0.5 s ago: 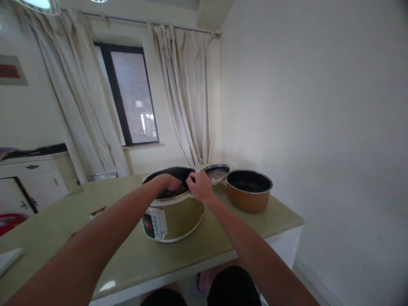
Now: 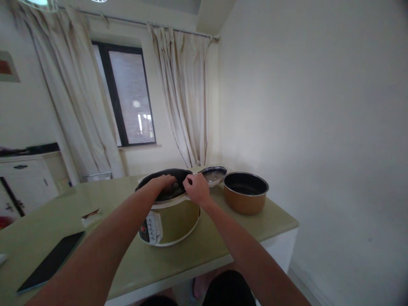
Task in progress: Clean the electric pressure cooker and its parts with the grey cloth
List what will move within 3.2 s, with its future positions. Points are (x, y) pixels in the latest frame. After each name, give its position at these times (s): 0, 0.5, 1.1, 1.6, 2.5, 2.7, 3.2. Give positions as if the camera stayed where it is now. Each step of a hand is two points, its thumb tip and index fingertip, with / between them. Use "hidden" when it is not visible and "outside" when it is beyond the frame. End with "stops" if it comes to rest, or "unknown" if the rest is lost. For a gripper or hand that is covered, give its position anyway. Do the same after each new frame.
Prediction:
grey patterned cloth: hidden hidden (173, 191) (153, 191) (176, 186) (168, 190) hidden

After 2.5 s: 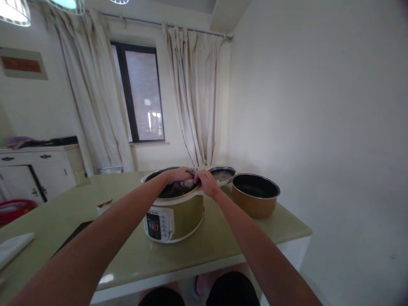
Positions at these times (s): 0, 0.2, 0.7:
left hand: (193, 179)/(194, 181) (180, 197)/(187, 196) unknown

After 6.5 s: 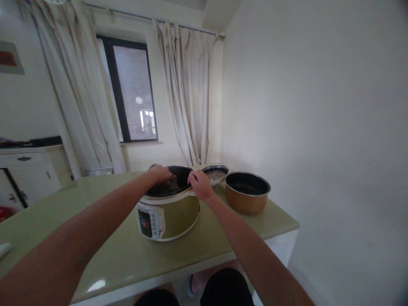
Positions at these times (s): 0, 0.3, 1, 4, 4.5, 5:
grey patterned cloth: (166, 183) (182, 177) hidden (165, 188) (178, 186) (159, 179)
left hand: (166, 183)/(168, 183) (188, 173)/(186, 172) unknown
right hand: (190, 175)/(189, 184) (189, 174)/(189, 180) (188, 169)/(186, 176) (185, 171)/(187, 185) stops

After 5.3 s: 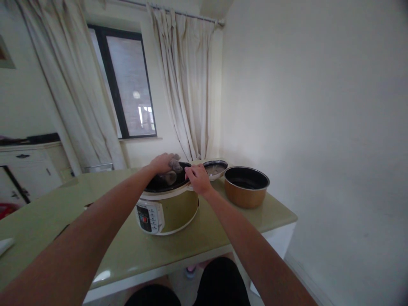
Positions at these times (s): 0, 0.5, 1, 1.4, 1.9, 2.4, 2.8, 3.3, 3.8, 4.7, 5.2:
grey patterned cloth: (171, 171) (164, 181) (169, 175) (176, 179) (157, 183) (181, 169) (179, 178) (164, 185) (181, 176) (162, 174) (180, 176)
left hand: (173, 169)/(176, 160) (174, 184)/(176, 186) (172, 173)/(177, 168) (184, 177)/(185, 180) (159, 185)/(166, 184) (181, 166)/(182, 162) (185, 178)/(185, 180) (157, 192)/(163, 191) (184, 172)/(186, 169) (165, 173)/(169, 175) (184, 177)/(182, 179)

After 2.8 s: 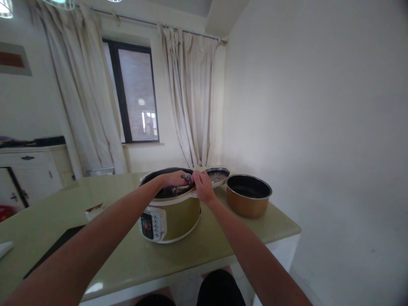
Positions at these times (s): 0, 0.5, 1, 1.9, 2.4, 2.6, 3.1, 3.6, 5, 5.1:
grey patterned cloth: (182, 184) (167, 191) (184, 182) (166, 180) (183, 183) (166, 191) (166, 184) (184, 182) (162, 188) (161, 186)
left hand: (188, 184)/(188, 186) (160, 197)/(165, 197) (187, 178)/(189, 175) (169, 179)/(172, 181) (187, 183)/(185, 186) (166, 199)/(172, 200) (170, 177)/(172, 178) (188, 182)/(187, 185) (163, 195)/(167, 195) (162, 192)/(166, 191)

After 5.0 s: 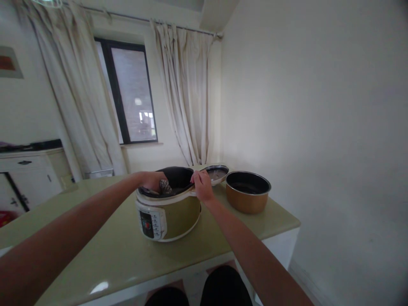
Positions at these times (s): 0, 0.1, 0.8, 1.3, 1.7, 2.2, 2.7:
grey patterned cloth: (161, 187) (160, 186) (181, 182) (160, 185) (185, 176) (166, 191) (165, 183)
left hand: (162, 194)/(166, 194) (161, 191)/(165, 190) (183, 183)/(185, 186) (160, 180)/(167, 179) (187, 171)/(188, 167) (162, 197)/(168, 201) (167, 179)/(171, 177)

